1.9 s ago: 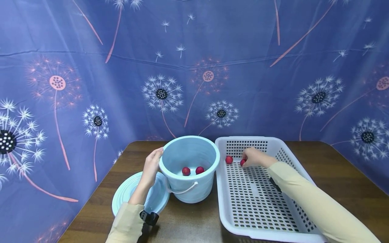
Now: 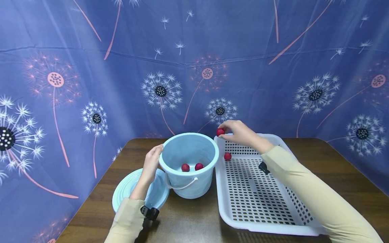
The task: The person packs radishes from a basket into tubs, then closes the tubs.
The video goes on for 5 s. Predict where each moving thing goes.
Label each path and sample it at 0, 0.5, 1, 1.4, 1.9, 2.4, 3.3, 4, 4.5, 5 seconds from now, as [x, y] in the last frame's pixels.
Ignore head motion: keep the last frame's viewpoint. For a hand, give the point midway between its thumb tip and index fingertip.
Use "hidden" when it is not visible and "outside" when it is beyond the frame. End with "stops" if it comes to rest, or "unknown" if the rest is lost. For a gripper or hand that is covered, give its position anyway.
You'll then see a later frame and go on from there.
small red radish: [220, 132] [206, 131] [197, 134] [191, 138] [185, 144] [185, 146] [191, 166] stops
right hand: [223, 134] [209, 132] [199, 135] [193, 141] [187, 146] [186, 148] [185, 148] [190, 142] [209, 135] [224, 139]

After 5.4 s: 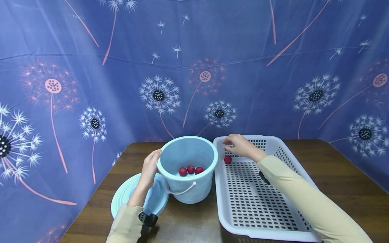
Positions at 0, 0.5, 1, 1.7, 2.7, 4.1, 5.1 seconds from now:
small red radish: [228, 159] [228, 159] [227, 160] [229, 161] [230, 148] [197, 137] [185, 148]
right hand: [227, 147] [229, 157] [231, 161] [234, 164] [235, 151] [201, 139] [187, 151]

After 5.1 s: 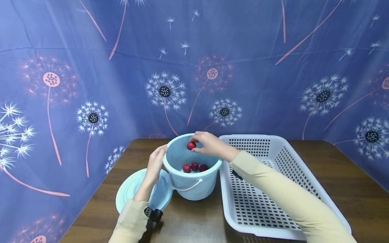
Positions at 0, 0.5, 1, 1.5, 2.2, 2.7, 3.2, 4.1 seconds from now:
small red radish: [191, 145] [196, 165] hidden hidden hidden hidden hidden hidden
left hand: [170, 147] [169, 147] [169, 147] [170, 146] [163, 145] [130, 160] [124, 172] [126, 178]
right hand: [193, 148] [191, 146] [193, 143] [194, 138] [181, 143] [159, 167] [152, 188] [165, 203]

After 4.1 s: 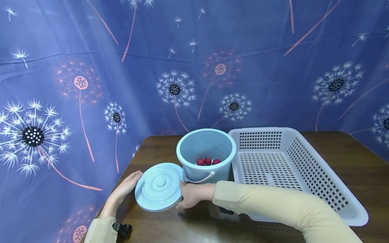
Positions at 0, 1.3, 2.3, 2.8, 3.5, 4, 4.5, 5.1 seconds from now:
round light blue lid: [160, 186] [162, 191] [156, 192] [163, 194] [157, 193] [152, 184] [148, 171] [171, 152]
left hand: [142, 174] [144, 176] [140, 177] [142, 178] [139, 179] [134, 176] [129, 166] [143, 154]
right hand: [180, 196] [174, 197] [174, 200] [178, 197] [176, 191] [168, 181] [162, 167] [190, 139]

